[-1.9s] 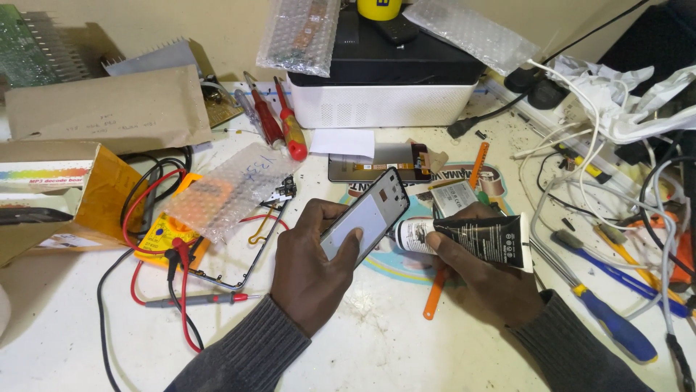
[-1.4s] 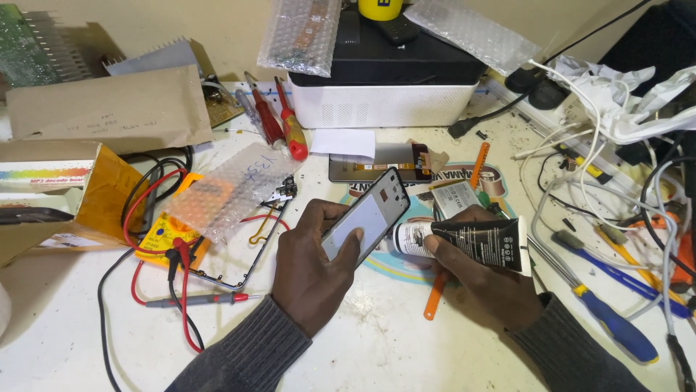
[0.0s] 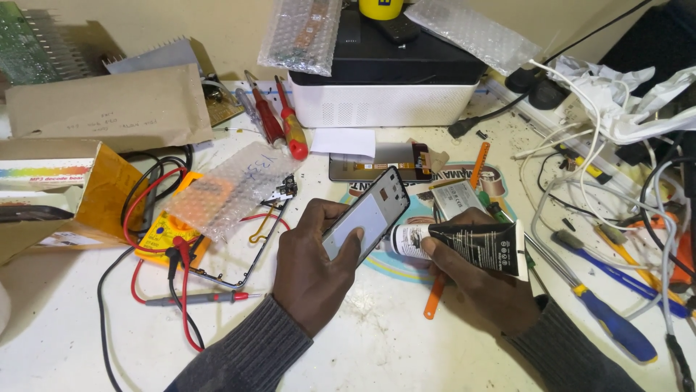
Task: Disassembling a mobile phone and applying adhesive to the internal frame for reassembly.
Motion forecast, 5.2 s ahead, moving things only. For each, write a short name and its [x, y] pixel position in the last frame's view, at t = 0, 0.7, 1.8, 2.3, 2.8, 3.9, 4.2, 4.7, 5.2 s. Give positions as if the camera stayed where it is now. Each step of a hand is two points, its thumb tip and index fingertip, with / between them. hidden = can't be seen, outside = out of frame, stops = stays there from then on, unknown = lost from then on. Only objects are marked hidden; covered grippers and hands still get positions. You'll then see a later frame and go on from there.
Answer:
black and white adhesive tube: [461, 246] [458, 250] [453, 259] [453, 259] [453, 256] [467, 238] [465, 240] stops
right hand: [426, 244]/[438, 244] [423, 248]/[433, 254] [417, 255]/[426, 261] [416, 257]/[428, 268] [419, 252]/[433, 256] [437, 254]/[432, 230] [432, 257]/[426, 230] [432, 258]/[427, 232] [427, 242]/[443, 248]

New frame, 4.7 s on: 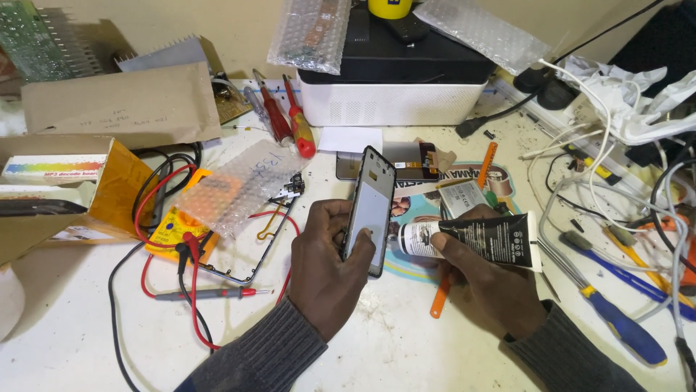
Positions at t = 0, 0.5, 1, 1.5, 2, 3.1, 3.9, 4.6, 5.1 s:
right hand: [439, 257]/[435, 231] [435, 242]/[450, 248] [436, 242]/[450, 262] [435, 246]/[452, 249] [436, 245]/[451, 248] [433, 249]/[448, 254] [431, 251]/[426, 252] [434, 249]/[450, 253] [432, 257]/[447, 258]

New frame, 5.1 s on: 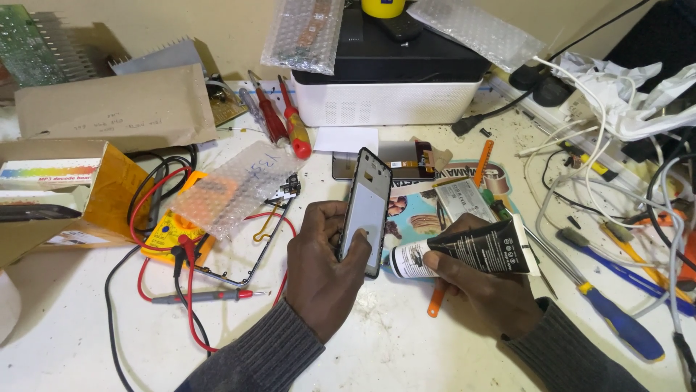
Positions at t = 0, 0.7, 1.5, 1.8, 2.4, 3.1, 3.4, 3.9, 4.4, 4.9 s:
phone frame with grey inner plate: [365, 212] [366, 213] [366, 213] [365, 213] [366, 213] [367, 213] [365, 213] [321, 187] [338, 207] [336, 207]
black and white adhesive tube: [464, 253] [465, 250] [463, 256] [463, 257] [463, 256] [463, 253] [462, 255] [489, 228] [478, 224] [472, 227]
left hand: [362, 231]/[351, 212] [362, 232]/[351, 213] [362, 232]/[351, 213] [362, 232]/[350, 212] [362, 232]/[349, 212] [364, 230]/[351, 213] [361, 232]/[350, 213] [357, 223]/[313, 178] [365, 226]/[329, 189] [360, 226]/[327, 191]
right hand: [428, 256]/[442, 257] [428, 252]/[442, 254] [427, 261]/[438, 257] [427, 262]/[438, 261] [426, 262]/[436, 260] [428, 259]/[439, 257] [427, 261]/[437, 258] [457, 225]/[467, 225] [445, 223]/[443, 237] [442, 230]/[442, 246]

